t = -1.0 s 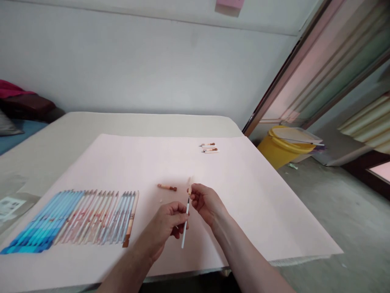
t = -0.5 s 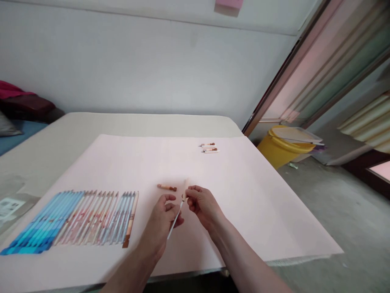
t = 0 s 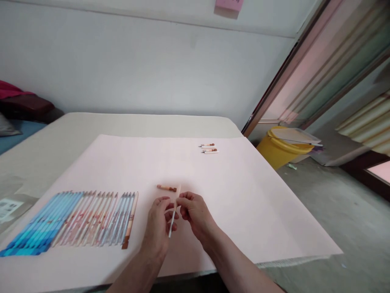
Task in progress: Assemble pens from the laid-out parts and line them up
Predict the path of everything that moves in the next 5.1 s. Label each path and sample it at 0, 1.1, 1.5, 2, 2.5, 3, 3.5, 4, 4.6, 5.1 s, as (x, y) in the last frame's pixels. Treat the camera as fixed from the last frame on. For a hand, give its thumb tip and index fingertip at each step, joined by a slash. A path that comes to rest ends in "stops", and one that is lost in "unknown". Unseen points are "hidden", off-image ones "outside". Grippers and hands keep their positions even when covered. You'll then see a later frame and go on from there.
white pen refill: (172, 221) (141, 209) (152, 196) (152, 197) (151, 198) (151, 200) (147, 201) (143, 199) (163, 202) hidden
translucent peach pen barrel: (178, 194) (144, 193) (154, 193) (154, 191) (155, 188) (155, 186) (150, 185) (148, 186) (165, 188) (181, 185)
orange pen section with brown end: (167, 188) (167, 190) (182, 197) (181, 204) (181, 204) (174, 206) (191, 195) (196, 185) (201, 196) (200, 197)
left hand: (171, 198)/(171, 197) (147, 187)/(148, 192) (161, 197)/(157, 200) (159, 200)/(160, 201) (156, 202)/(160, 201) (163, 191)/(162, 191) (160, 191)/(157, 189) (156, 191)/(154, 189) (176, 195)/(175, 194) (183, 190)/(184, 187)
right hand: (177, 202)/(180, 201) (176, 193)/(172, 192) (190, 199)/(188, 201) (190, 206)/(187, 212) (190, 206)/(188, 212) (181, 207)/(178, 211) (196, 199)/(194, 203) (203, 189)/(201, 193) (209, 198)/(207, 202) (209, 199)/(206, 201)

